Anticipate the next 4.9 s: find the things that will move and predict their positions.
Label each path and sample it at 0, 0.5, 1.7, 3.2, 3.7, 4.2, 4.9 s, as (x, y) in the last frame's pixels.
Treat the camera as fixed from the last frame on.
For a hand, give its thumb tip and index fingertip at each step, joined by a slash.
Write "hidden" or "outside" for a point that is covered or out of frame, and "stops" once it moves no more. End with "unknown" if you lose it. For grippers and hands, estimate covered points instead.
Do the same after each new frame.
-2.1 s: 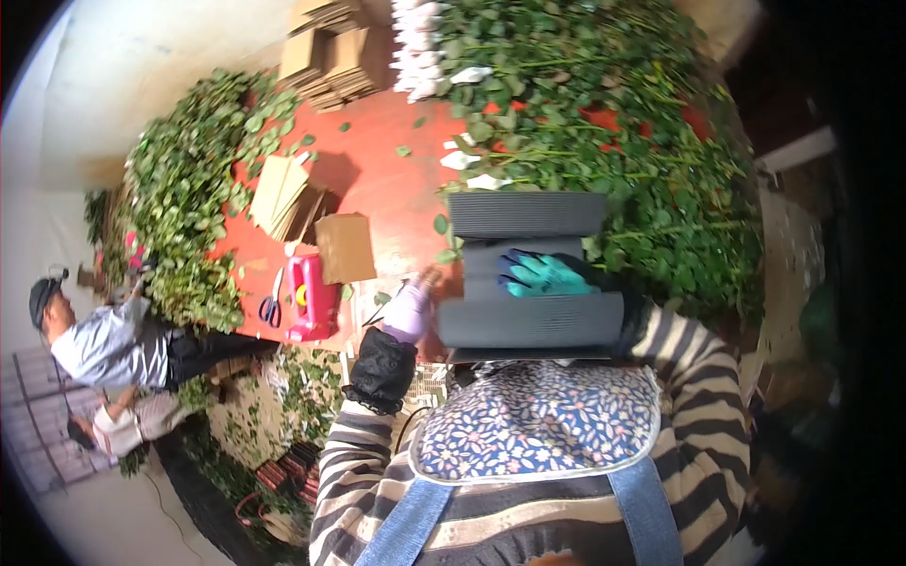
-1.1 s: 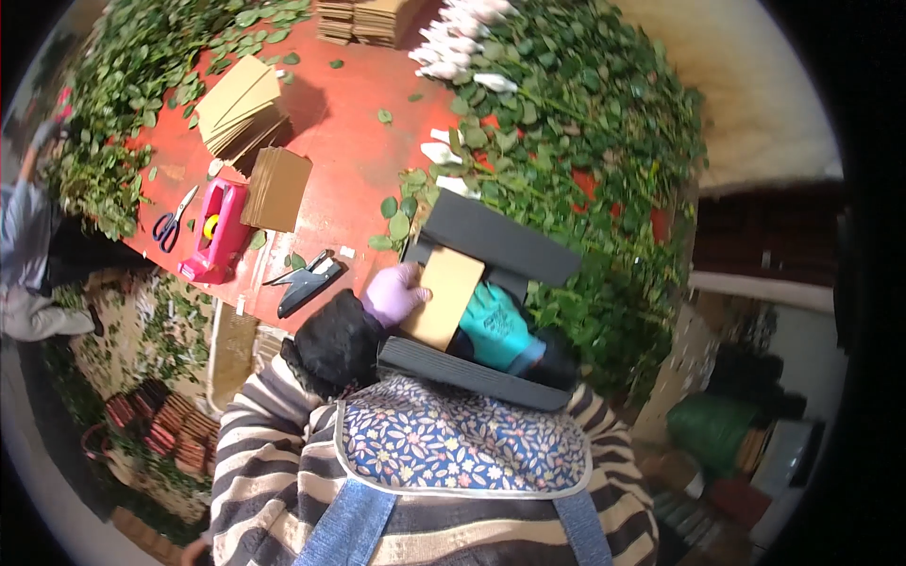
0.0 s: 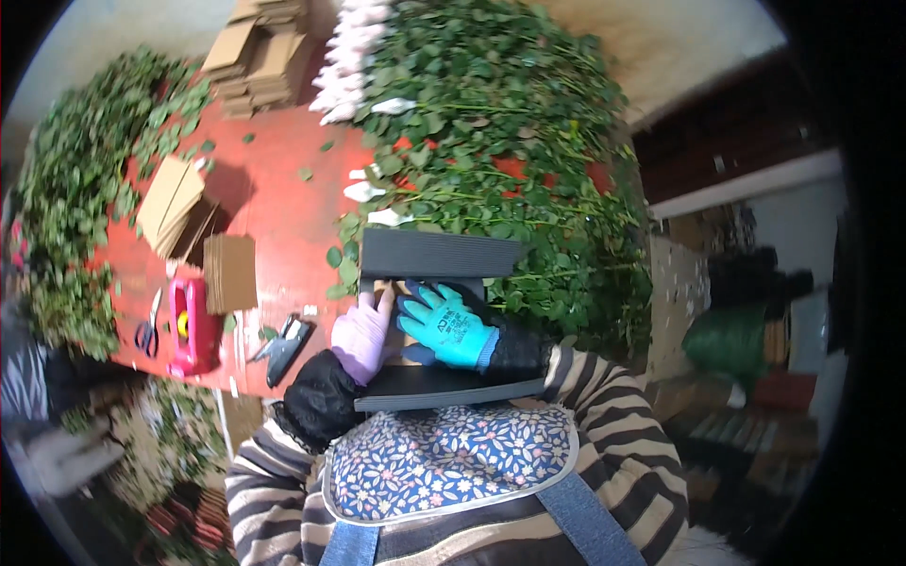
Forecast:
black corrugated wrapping sheet: (446, 318) (423, 309) (433, 298) stops
brown cardboard piece: (396, 318) (399, 314) (399, 314) (393, 299) stops
pale pink leafy rose: (446, 191) (446, 191) (484, 359) (469, 352) (469, 352) hidden hidden
pale pink leafy rose: (446, 170) (446, 170) (446, 170) (476, 331) (476, 341) hidden hidden
pale pink leafy rose: (467, 110) (467, 110) (467, 110) (467, 110) (467, 110) (480, 209) (470, 320)
white net bud sleeve: (362, 191) (362, 191) (391, 364) hidden hidden hidden hidden
left hand: (389, 345)/(383, 287) (380, 350)/(373, 287) (380, 331)/(391, 300) (382, 359)/(389, 299) (390, 366)/(398, 340) (386, 356)/(395, 340) (399, 345)/(398, 326)
right hand: (411, 350)/(404, 316) (423, 383)/(395, 360) (524, 348)/(512, 340) (537, 331)/(528, 322) (483, 137)/(481, 118) (518, 212)/(496, 178) (486, 332)/(473, 316)

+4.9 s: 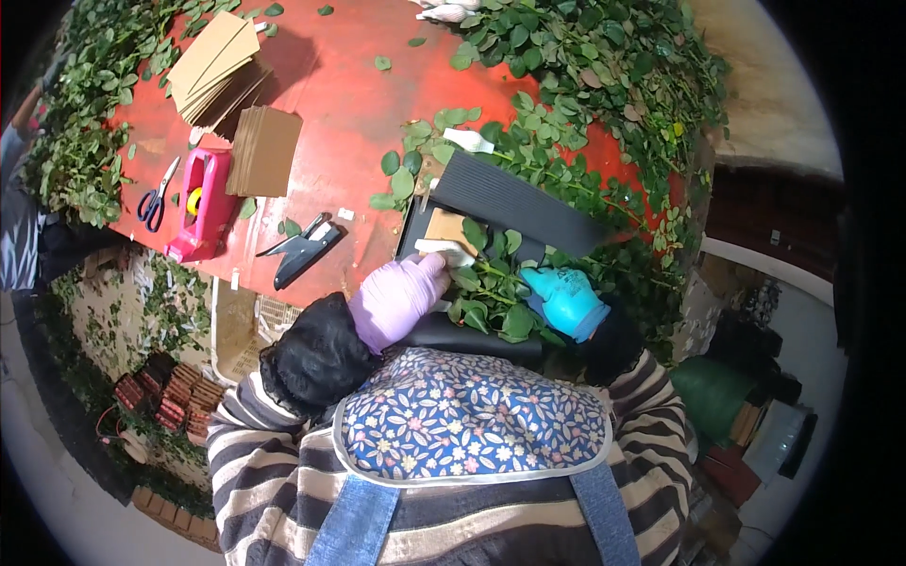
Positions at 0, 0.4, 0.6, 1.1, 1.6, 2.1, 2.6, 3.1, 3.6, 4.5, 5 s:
pale pink leafy rose: hidden hidden (552, 55) (542, 56) (546, 127) (533, 275) (538, 267) (544, 278) stops
pale pink leafy rose: hidden hidden hidden hidden hidden hidden hidden hidden (543, 49) (690, 105) (748, 108)
leafy rose with white net sleeve: hidden hidden hidden hidden hidden hidden hidden (544, 68) (544, 68) (553, 101) (543, 103)
left hand: (441, 286)/(446, 263) (445, 296)/(457, 273) (448, 297)/(457, 277) (449, 294)/(453, 278) (449, 292)/(455, 273) (436, 290)/(443, 273) (428, 296)/(459, 261) (415, 282)/(455, 258) (416, 304)/(453, 257) (419, 288)/(458, 246) (427, 295)/(464, 243)
right hand: (531, 298)/(523, 276) (608, 222)/(604, 199) (569, 74)/(569, 59) (558, 71)/(561, 57) (573, 122)/(566, 111) (601, 282)/(603, 272) (571, 297)/(571, 290) (629, 270)/(618, 255) (543, 51)/(547, 54) (719, 112)/(700, 94) (734, 139)/(739, 112)

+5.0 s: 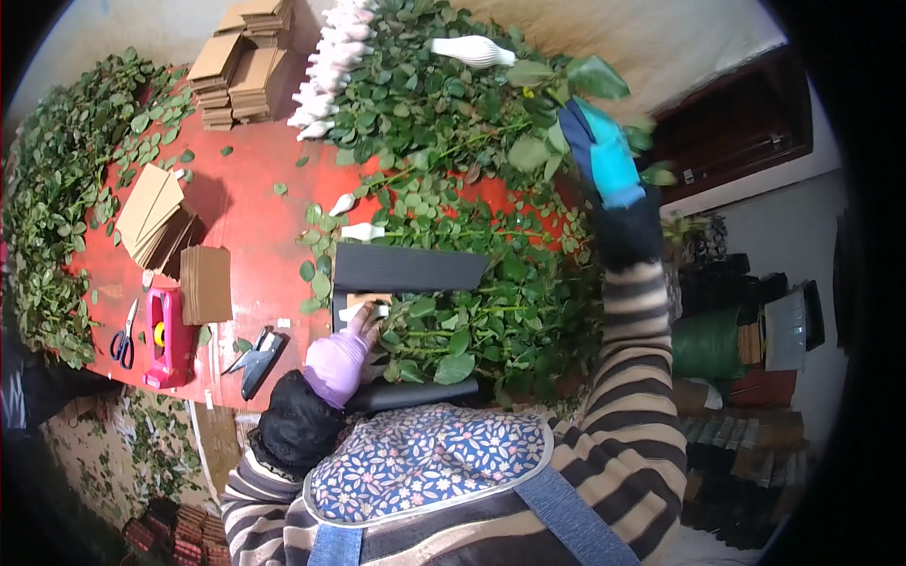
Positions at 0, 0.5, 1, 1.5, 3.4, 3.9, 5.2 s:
pale pink leafy rose: (559, 92) (464, 303) (459, 295) (432, 317) (424, 324) (434, 323) (429, 311)
white net bud sleeve: (474, 52) (384, 319) (382, 294) (358, 302) (265, 323) hidden hidden
left hand: (365, 369)/(378, 317) (361, 370)/(373, 314) (372, 367)/(383, 320) (337, 318)/(327, 296) (256, 312)/(264, 310) (275, 339)/(272, 343) (360, 375)/(348, 366)
right hand: (557, 126)/(555, 100) (469, 318)/(464, 303) (419, 306)/(419, 296) (395, 306)/(395, 298) (389, 310)/(385, 294) (398, 333)/(401, 324) (397, 372)/(399, 359)

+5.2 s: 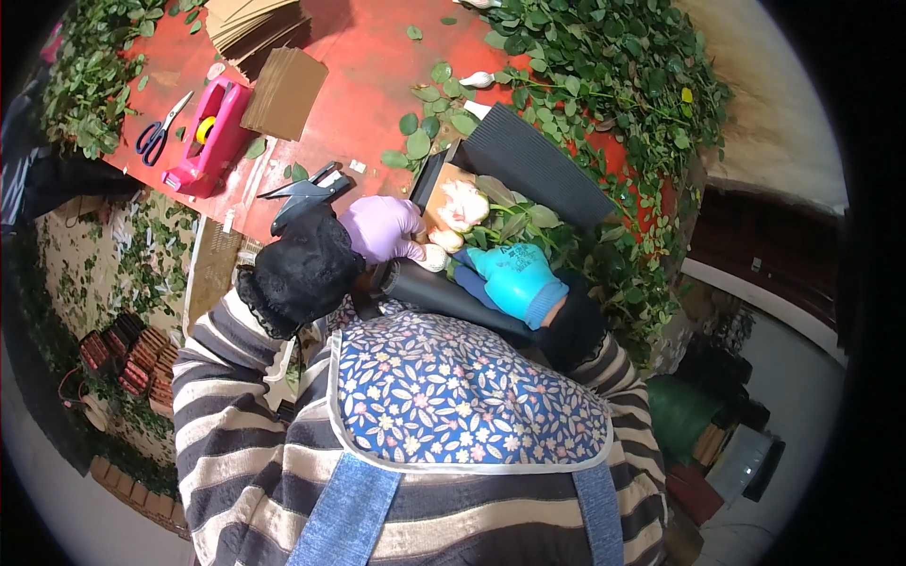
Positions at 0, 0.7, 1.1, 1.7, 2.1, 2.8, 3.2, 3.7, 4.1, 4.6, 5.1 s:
white net bud sleeve: (429, 258) (436, 250) (455, 255) (385, 223) hidden hidden hidden hidden hidden hidden hidden
left hand: (422, 258)/(410, 242) (431, 269)/(419, 237) (450, 273)/(441, 241) (404, 231)/(391, 236) (426, 263)/(417, 247) (251, 328)/(244, 313) (418, 219)/(432, 193) (422, 226)/(437, 202) (407, 259)/(436, 268) (407, 260)/(428, 273) (421, 260)/(449, 248)
right hand: (462, 274)/(468, 261) (470, 269)/(473, 254) (477, 272)/(476, 248) (469, 276)/(474, 265) (461, 275)/(476, 272) (468, 278)/(479, 272) (465, 275)/(478, 268) (462, 276)/(475, 271) (468, 276)/(480, 271) (466, 254)/(470, 246) (470, 264)/(472, 255)

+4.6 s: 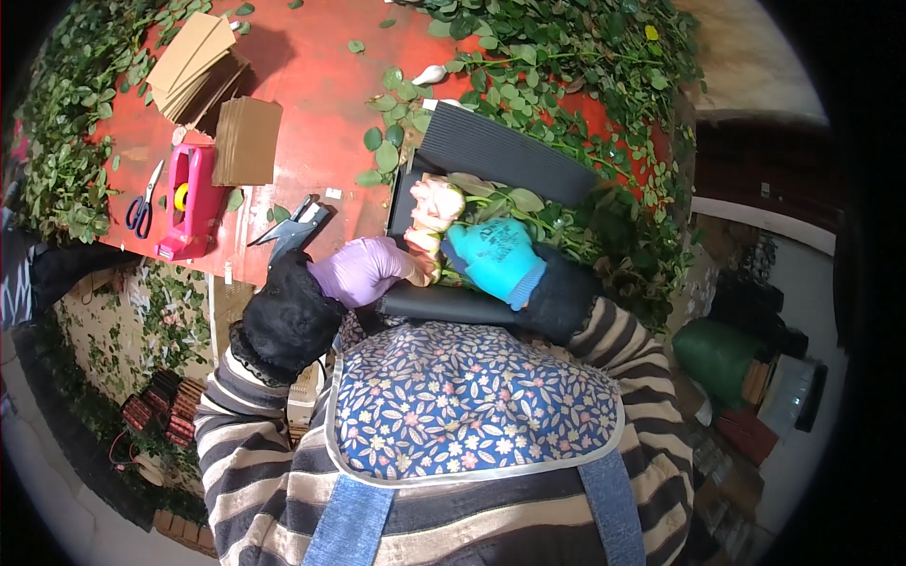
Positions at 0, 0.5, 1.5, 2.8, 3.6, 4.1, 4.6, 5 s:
pale pink leafy rose: hidden hidden (505, 215) (525, 223) (508, 233) (507, 231) (506, 236) (510, 216)
pale pink leafy rose: (517, 212) (514, 220) (526, 243) (516, 283) stops
left hand: (399, 275)/(421, 283) (411, 272)/(436, 255) (425, 263)/(440, 236) (443, 257)/(458, 234) (437, 231)/(439, 224) (396, 212)/(388, 199) (432, 224)/(430, 213) (424, 249)/(440, 230)
right hand: (458, 254)/(461, 245) (464, 263)/(466, 253) (500, 243)/(494, 229) (488, 222)/(483, 210) (483, 230)/(470, 214) (487, 232)/(473, 211) (483, 229)/(474, 215) (486, 217)/(482, 205)

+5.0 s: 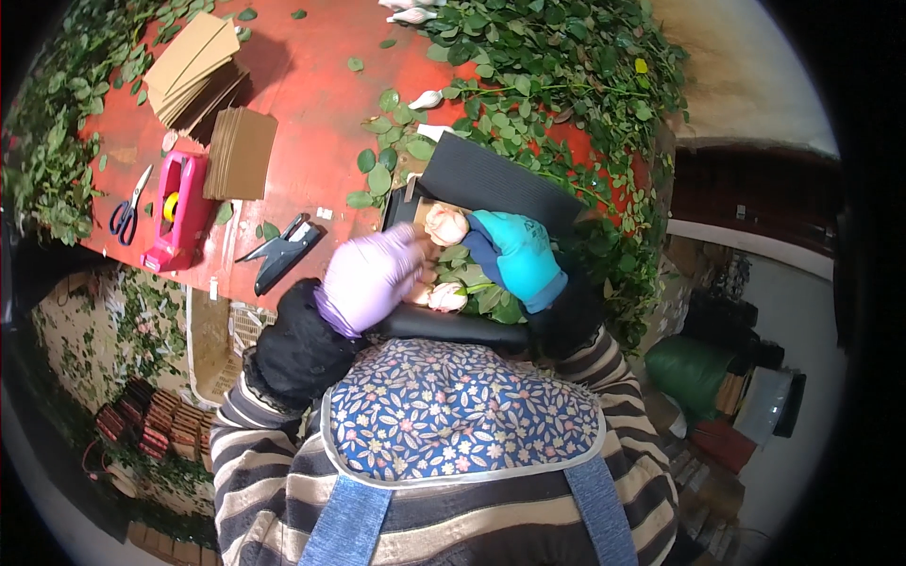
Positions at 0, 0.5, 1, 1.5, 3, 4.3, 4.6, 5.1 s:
pale pink leafy rose: (495, 241) (486, 251) (481, 252) (494, 249) (512, 240) (503, 228) (508, 216) (511, 209)
left hand: (415, 271)/(431, 253) (421, 291)/(431, 271) (412, 270)/(434, 243) (405, 264)/(431, 240) (403, 247)/(429, 220) (407, 222)/(427, 211) (400, 215)/(430, 204) (333, 245)/(369, 230)
right hand: (473, 241)/(469, 229) (459, 245)/(454, 229) (439, 242)/(436, 232) (458, 293)/(458, 288) (559, 277)/(565, 253) (521, 283)/(520, 256) (511, 306)/(506, 279) (516, 289)/(510, 263)

